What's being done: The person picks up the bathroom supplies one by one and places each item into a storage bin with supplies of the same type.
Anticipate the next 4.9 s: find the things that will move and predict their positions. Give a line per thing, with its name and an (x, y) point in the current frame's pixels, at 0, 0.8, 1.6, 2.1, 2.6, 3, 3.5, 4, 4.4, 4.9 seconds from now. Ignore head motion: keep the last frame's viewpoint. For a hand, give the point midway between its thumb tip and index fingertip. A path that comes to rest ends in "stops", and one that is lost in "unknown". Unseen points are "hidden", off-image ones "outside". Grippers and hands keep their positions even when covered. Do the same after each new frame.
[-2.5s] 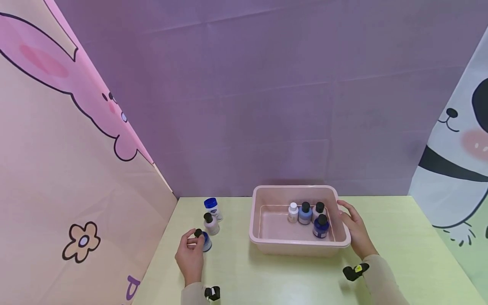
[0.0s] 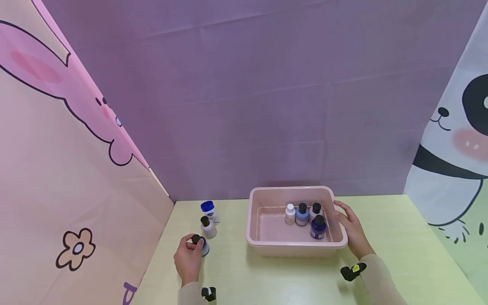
blue bottle with black cap: (202, 246) (212, 245) (219, 243) (218, 239) (217, 234) (218, 232) (219, 227) (219, 224) (220, 221) (221, 218)
left hand: (193, 235) (202, 234) (208, 233) (205, 231) (204, 230) (204, 229) (205, 225) (205, 224) (205, 222) (206, 218)

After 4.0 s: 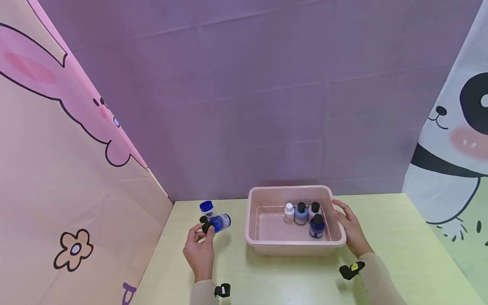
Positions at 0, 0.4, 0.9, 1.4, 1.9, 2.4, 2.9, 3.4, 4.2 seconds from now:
blue bottle with black cap: (217, 224) (219, 221) (220, 218) (223, 215) (225, 213) (227, 212) (229, 210) (233, 206) (242, 201)
left hand: (203, 223) (204, 222) (205, 218) (208, 215) (210, 213) (212, 211) (214, 207) (219, 204) (229, 198)

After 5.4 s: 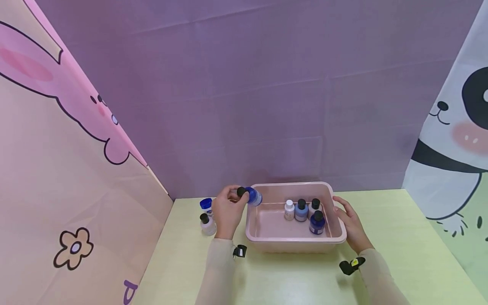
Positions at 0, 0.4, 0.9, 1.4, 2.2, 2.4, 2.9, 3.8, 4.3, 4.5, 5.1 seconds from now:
blue bottle with black cap: (251, 196) (252, 195) (254, 196) (257, 197) (260, 198) (260, 199) (264, 201) (271, 203) (276, 206) stops
left hand: (238, 189) (239, 188) (242, 187) (245, 187) (251, 189) (252, 190) (255, 192) (262, 196) (267, 197) (267, 196) (268, 193)

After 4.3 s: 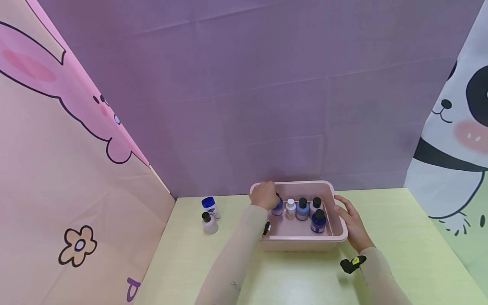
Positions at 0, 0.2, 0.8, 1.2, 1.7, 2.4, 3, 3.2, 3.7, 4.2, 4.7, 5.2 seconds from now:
left hand: (268, 196) (268, 195) (270, 192) (271, 190) (272, 191) (273, 194) (273, 193) (274, 195) (274, 194) (274, 190) (270, 186) (253, 188)

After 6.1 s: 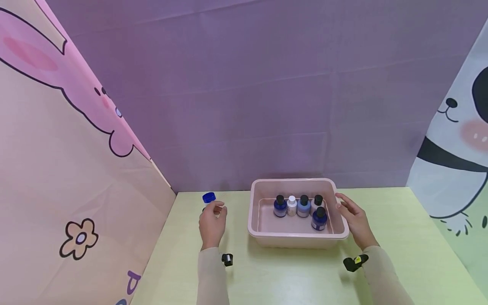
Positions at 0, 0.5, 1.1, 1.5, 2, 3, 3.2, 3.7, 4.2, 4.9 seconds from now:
pale pink bottle with black cap: (209, 218) (209, 218) (210, 217) (211, 217) (211, 218) (213, 220) (213, 217) (214, 215) (217, 213) (221, 211)
left hand: (218, 204) (201, 210) (202, 209) (202, 210) (202, 210) (200, 210) (200, 208) (201, 207) (203, 206) (207, 204)

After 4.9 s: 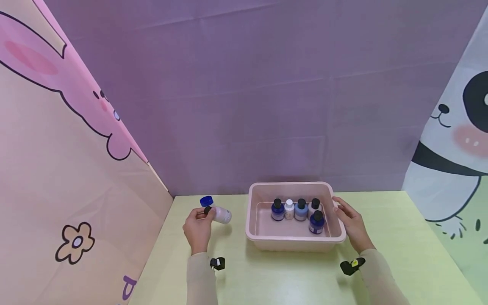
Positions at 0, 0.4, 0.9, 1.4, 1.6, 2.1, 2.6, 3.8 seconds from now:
pale pink bottle with black cap: (219, 214) (220, 212) (221, 209) (223, 207) (224, 206) (225, 205) (226, 205) (235, 200)
left hand: (205, 208) (206, 206) (207, 203) (209, 201) (209, 201) (211, 200) (211, 199) (221, 193)

